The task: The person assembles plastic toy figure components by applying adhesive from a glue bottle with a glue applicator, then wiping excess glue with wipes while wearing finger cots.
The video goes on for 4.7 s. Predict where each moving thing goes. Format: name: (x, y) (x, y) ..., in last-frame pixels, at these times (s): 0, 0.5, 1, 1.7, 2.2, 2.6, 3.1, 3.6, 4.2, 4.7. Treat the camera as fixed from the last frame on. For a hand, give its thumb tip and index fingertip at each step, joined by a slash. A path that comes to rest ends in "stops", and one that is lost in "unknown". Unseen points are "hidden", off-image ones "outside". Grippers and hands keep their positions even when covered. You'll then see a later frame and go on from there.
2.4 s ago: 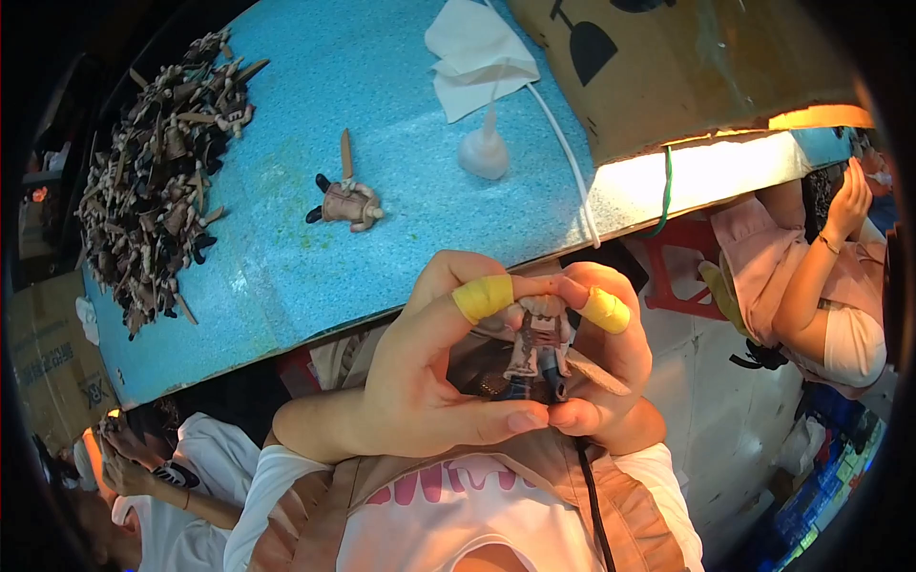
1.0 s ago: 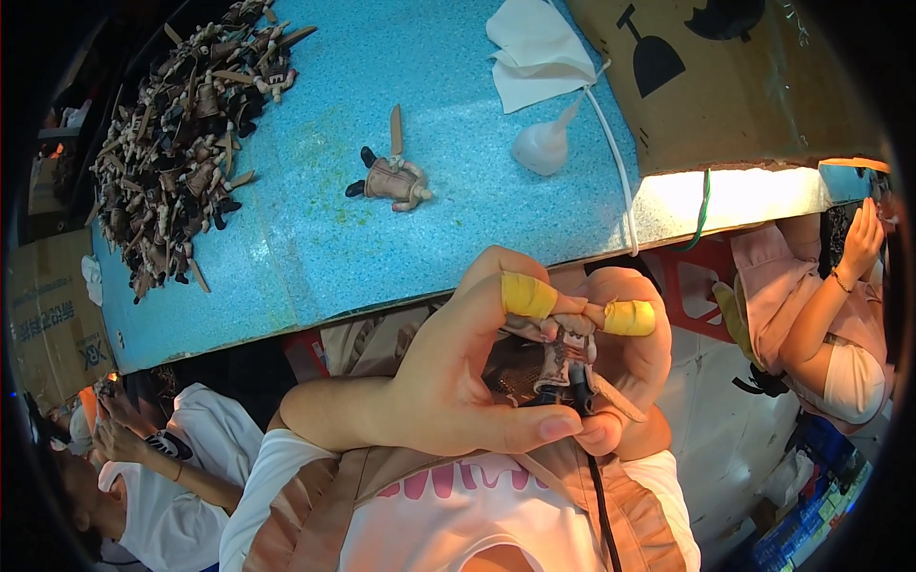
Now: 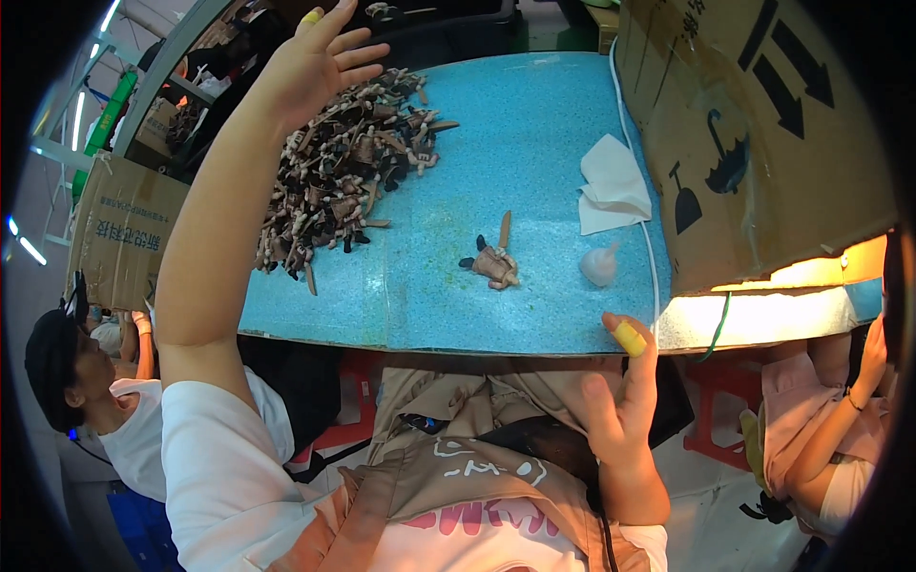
toy figure with sword: (492, 265) (500, 258) (532, 286) (396, 40) hidden hidden hidden hidden hidden hidden
toy figure with sword: hidden hidden hidden hidden hidden (418, 97) (528, 294) (540, 343) stops
plastic glue bottle with needle tip: (598, 266) (598, 266) (638, 339) (603, 291) (596, 300) (591, 306) (649, 369) (596, 458) (570, 447) (577, 452)
left hand: (348, 7)/(361, 13) (488, 282)/(508, 240) (523, 282)/(547, 274) (396, 11)/(414, 24) (423, 75)/(401, 64) (424, 111)/(414, 89) (534, 313)/(551, 277) (534, 367)/(550, 330) stops
right hand: (581, 378)/(615, 324) (578, 310)/(590, 265) (611, 359)/(635, 324) (590, 303)/(609, 277) (582, 313)/(601, 288) (580, 319)/(597, 289) (653, 396)/(675, 337) (593, 498)/(628, 473) (584, 491)/(606, 474) (591, 503)/(606, 477)

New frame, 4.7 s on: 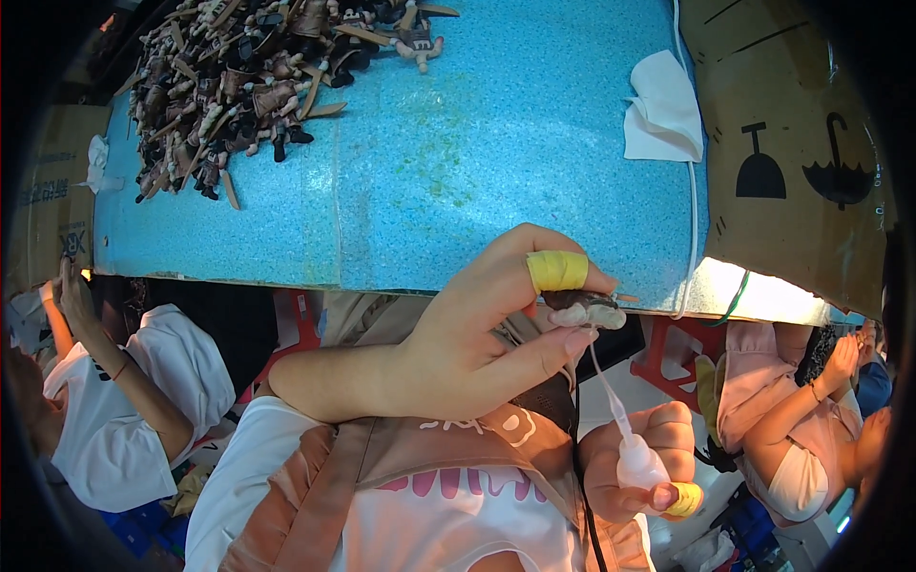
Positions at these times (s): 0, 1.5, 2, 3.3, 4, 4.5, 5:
toy figure with sword: (582, 307) (572, 301) (571, 294) (524, 253) (593, 323) (643, 366) (623, 370)
plastic glue bottle with needle tip: (641, 469) (654, 462) (647, 458) (648, 202) stops
small beige figure collar piece: hidden hidden hidden hidden hidden (704, 389) (658, 385)
left hand: (566, 339)/(602, 286) (566, 333)/(589, 277) (553, 328)/(578, 274) (510, 277)/(520, 207) (589, 348)/(601, 302) (630, 377)/(661, 341) (603, 395)/(631, 351)
right hand: (637, 510)/(651, 481) (652, 498)/(670, 474) (647, 488)/(666, 465) (703, 286)/(742, 295) (784, 257)/(779, 239) (697, 405)/(717, 376) (623, 393)/(675, 389)

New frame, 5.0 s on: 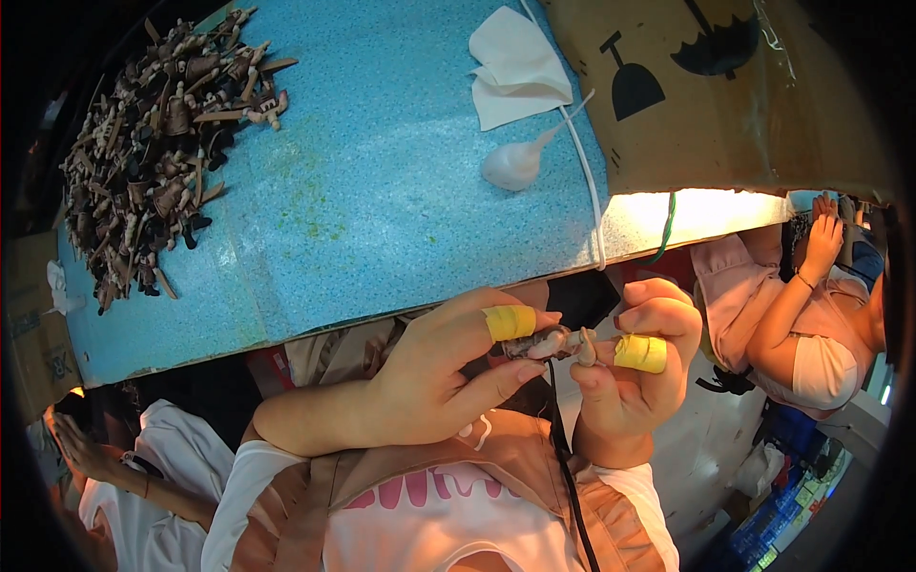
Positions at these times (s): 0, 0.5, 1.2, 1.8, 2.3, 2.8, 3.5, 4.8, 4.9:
toy figure with sword: (544, 343) (536, 343) (531, 350) (537, 341) (551, 330) (558, 349) (538, 343) (439, 305) (429, 299)
small beige figure collar piece: (587, 347) (564, 357) (547, 364) (556, 335) (563, 310) (566, 321) (557, 340) (432, 318) (419, 311)
left hand: (531, 374)/(545, 321) (529, 361)/(541, 310) (515, 372)/(543, 319) (517, 356)/(547, 313) (551, 376)/(554, 288) (552, 420)/(561, 300) (527, 390)/(547, 279) (446, 336)/(439, 237) (429, 327)/(418, 230)
right hand: (550, 367)/(607, 347) (546, 361)/(572, 361) (550, 355)/(560, 336) (552, 349)/(569, 328) (531, 366)/(585, 307) (533, 406)/(583, 313) (531, 376)/(559, 316) (519, 295)/(577, 210) (526, 229)/(593, 156)

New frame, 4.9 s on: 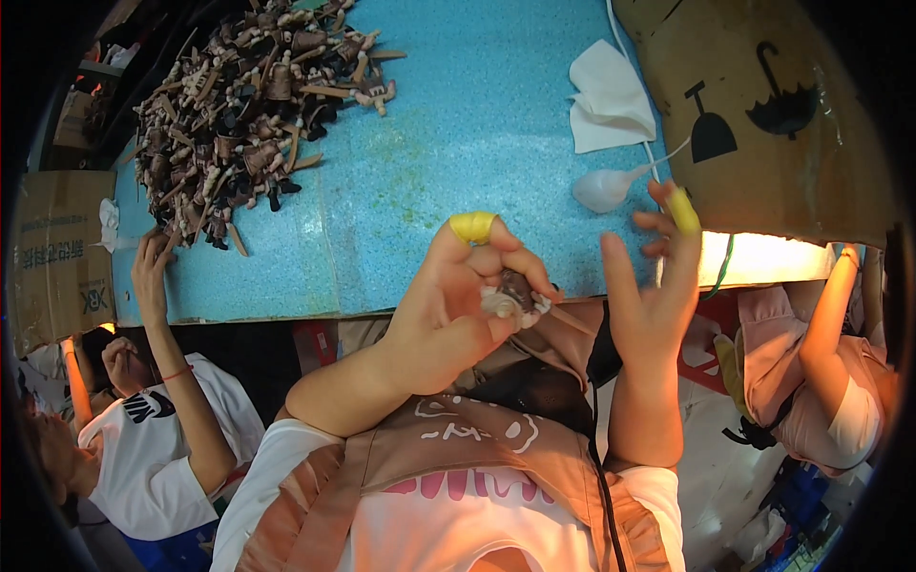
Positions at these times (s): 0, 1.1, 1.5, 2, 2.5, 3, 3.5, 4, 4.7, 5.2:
toy figure with sword: (514, 295) (535, 297) (545, 310) (542, 299) (537, 299) (300, 23) hidden hidden hidden hidden
toy figure with sword: hidden hidden hidden hidden hidden hidden hidden (467, 178) (564, 295) (565, 292)
plastic glue bottle with needle tip: (601, 190) (601, 190) (601, 190) (601, 190) (601, 190) (601, 190) (562, 141) (669, 298) (637, 450) (633, 442)
white wipe: (610, 97) (606, 301) (587, 284) (629, 289) (631, 170) (646, 166) stops
small beige figure collar piece: (502, 305) (532, 311) (558, 333) (532, 313) (524, 307) hidden hidden hidden hidden hidden
left hand: (509, 321)/(513, 231) (535, 328)/(537, 238) (549, 347)/(554, 262) (548, 330)/(541, 234) (539, 324)/(538, 227) outside/(312, 2) (364, 55)/(342, 35) (485, 220)/(484, 139) (551, 327)/(568, 278) (549, 326)/(567, 277)
right hand: (601, 247)/(667, 189) (610, 328)/(624, 316) (573, 339)/(591, 317) (659, 288)/(664, 276) (651, 222)/(658, 166) (592, 226)/(611, 190) (562, 168)/(584, 125) (715, 313)/(653, 272) (615, 475)/(653, 449) (625, 486)/(650, 450)

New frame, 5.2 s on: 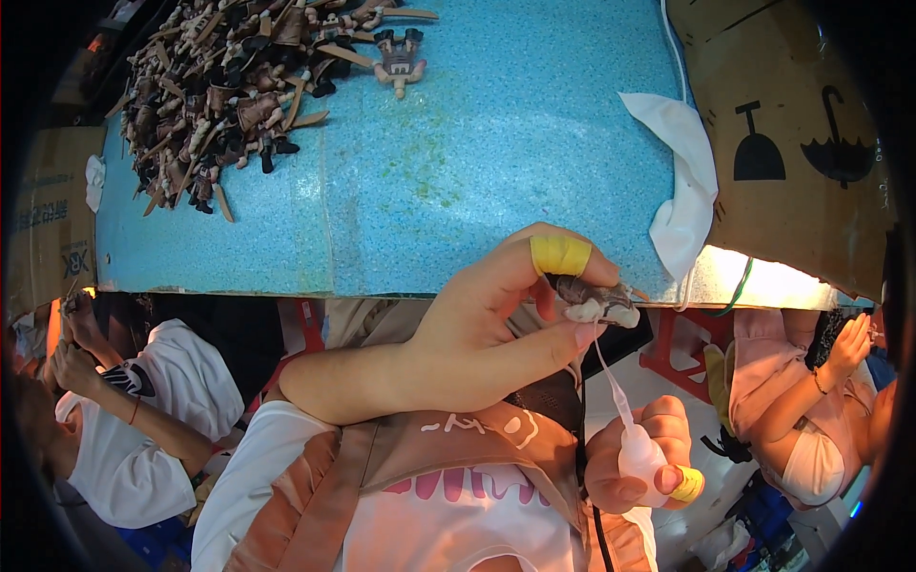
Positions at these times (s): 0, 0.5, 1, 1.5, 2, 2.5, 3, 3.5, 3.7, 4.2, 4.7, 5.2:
toy figure with sword: (594, 299) (595, 300) (595, 302) (588, 293) (586, 288) (590, 290) (585, 283) (520, 247) (520, 237) (553, 272) (610, 327) (601, 339)
plastic glue bottle with needle tip: (641, 462) (641, 460) (650, 459) (659, 459) (662, 457) (654, 454) (678, 444) (625, 148) (641, 149) stops
small beige figure collar piece: hidden hidden hidden hidden hidden hidden hidden hidden hidden hidden (719, 370) (652, 345)
left hand: (571, 333)/(600, 284) (568, 332)/(599, 280) (568, 336)/(601, 284) (571, 330)/(595, 275) (572, 326)/(594, 260) (585, 334)/(603, 258) (580, 326)/(594, 250) (517, 274)/(512, 201) (515, 265)/(513, 194) (544, 297)/(548, 222) (596, 352)/(616, 295) (592, 370)/(617, 318)
right hand: (629, 505)/(653, 469) (633, 503)/(654, 468) (642, 497)/(669, 467) (647, 492)/(663, 471) (651, 491)/(667, 470) (646, 487)/(676, 458) (667, 481)/(704, 426) (607, 166)/(639, 132) (624, 182)/(671, 156) (759, 189)/(757, 186) (725, 389)/(729, 359) (624, 360)/(669, 343)

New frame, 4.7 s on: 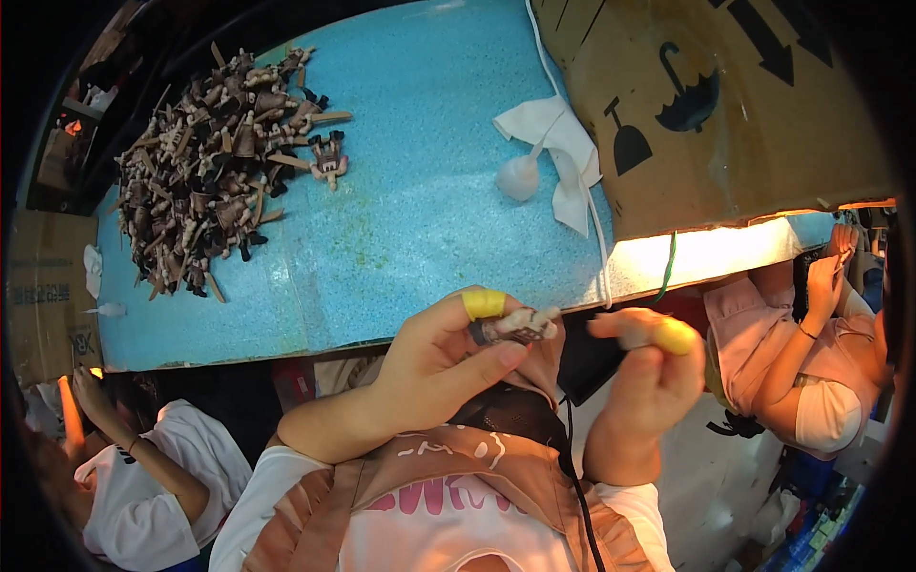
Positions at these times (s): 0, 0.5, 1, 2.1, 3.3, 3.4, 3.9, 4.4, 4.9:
toy figure with sword: (517, 327) (516, 340) (518, 332) (508, 349) (507, 337) (493, 333) (499, 327) (496, 336) (512, 364)
small beige figure collar piece: (631, 336) (555, 331) (536, 333) (521, 360) (510, 318) (497, 312) (506, 307) (502, 318) (515, 340)
left hand: (508, 349)/(518, 301) (516, 367)/(523, 319) (507, 348)/(514, 301) (504, 362)/(519, 320) (499, 388)/(511, 299) (489, 379)/(495, 290) (492, 377)/(493, 278) (485, 384)/(481, 273) (513, 419)/(511, 317)
right hand: (641, 350)/(641, 324) (535, 350)/(569, 325) (523, 349)/(550, 332) (527, 355)/(538, 334) (510, 388)/(533, 310) (498, 382)/(522, 300) (499, 376)/(534, 296) (498, 385)/(530, 305) (510, 425)/(532, 326)

